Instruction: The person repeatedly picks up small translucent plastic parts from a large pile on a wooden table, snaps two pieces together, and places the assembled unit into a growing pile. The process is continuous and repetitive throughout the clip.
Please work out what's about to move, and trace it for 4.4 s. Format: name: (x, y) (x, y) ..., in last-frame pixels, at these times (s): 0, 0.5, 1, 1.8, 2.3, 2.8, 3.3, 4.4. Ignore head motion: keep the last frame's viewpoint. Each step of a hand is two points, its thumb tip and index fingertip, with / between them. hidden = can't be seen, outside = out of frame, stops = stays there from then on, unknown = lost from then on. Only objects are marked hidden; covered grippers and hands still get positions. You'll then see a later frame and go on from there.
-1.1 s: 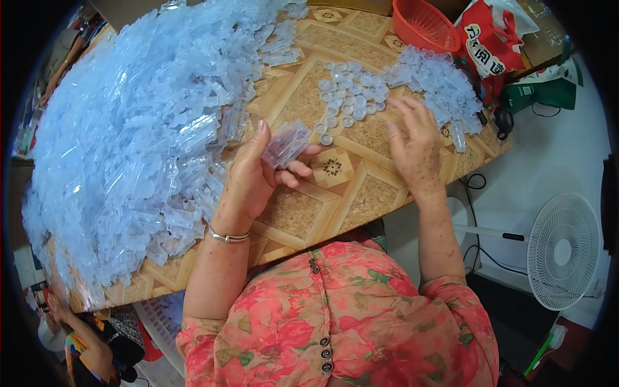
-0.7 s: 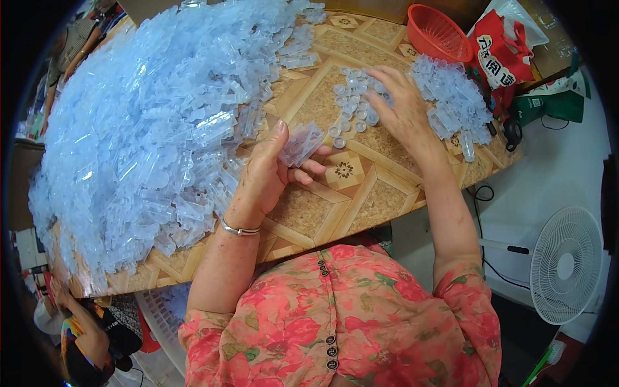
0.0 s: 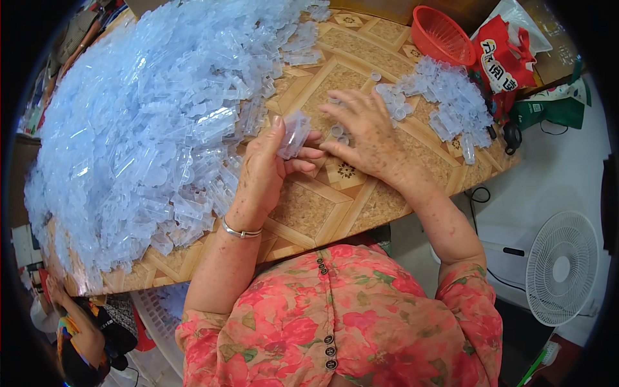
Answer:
bunch of translucent plastic tubes: (294, 134) (305, 140) (308, 138) (301, 133) (297, 132) (306, 135) (308, 134) (308, 140)
bunch of translucent plastic tubes: (302, 57) (302, 57) (302, 57) (305, 62) (323, 90) (325, 150) (326, 148) (350, 137)
left hand: (274, 116)/(306, 124) (274, 115)/(318, 125) (275, 114)/(320, 123) (272, 115)/(309, 116) (272, 115)/(306, 117) (290, 121)/(315, 117) (318, 153)/(323, 120) (302, 126)/(324, 127)
right hand: (329, 143)/(327, 106) (363, 107)/(361, 91) (373, 90)/(365, 80) (320, 71)/(319, 60) (351, 94)/(348, 89) (349, 145)/(345, 135) (345, 144)/(337, 130) (370, 134)/(370, 111)

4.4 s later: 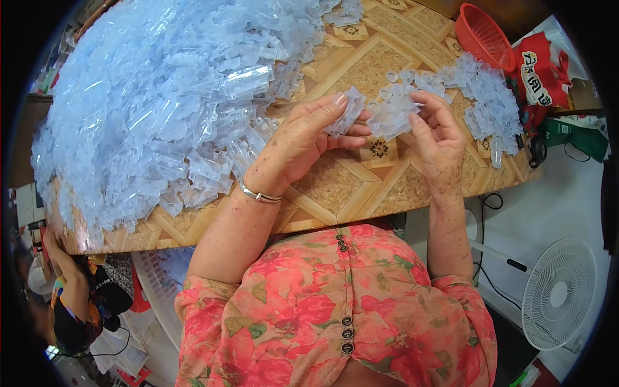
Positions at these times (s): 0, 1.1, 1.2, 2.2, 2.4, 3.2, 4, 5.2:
bunch of translucent plastic tubes: (345, 111) (339, 97) (340, 98) (356, 124) (355, 127) (354, 130) (357, 127) (368, 173)
bunch of translucent plastic tubes: (391, 116) (364, 101) (365, 102) (403, 135) (403, 134) (400, 136) (373, 125) (381, 147)
left hand: (342, 96)/(363, 101) (353, 113)/(356, 88) (354, 113)/(359, 90) (353, 109)/(365, 123) (349, 103)/(366, 122) (342, 97)/(366, 115) (348, 107)/(366, 102) (366, 135)/(374, 111)
right hand: (409, 117)/(412, 94) (360, 128)/(386, 80) (359, 129)/(385, 80) (423, 118)/(396, 122) (427, 118)/(402, 116) (423, 129)/(408, 117) (374, 151)/(383, 129) (377, 165)/(387, 126)

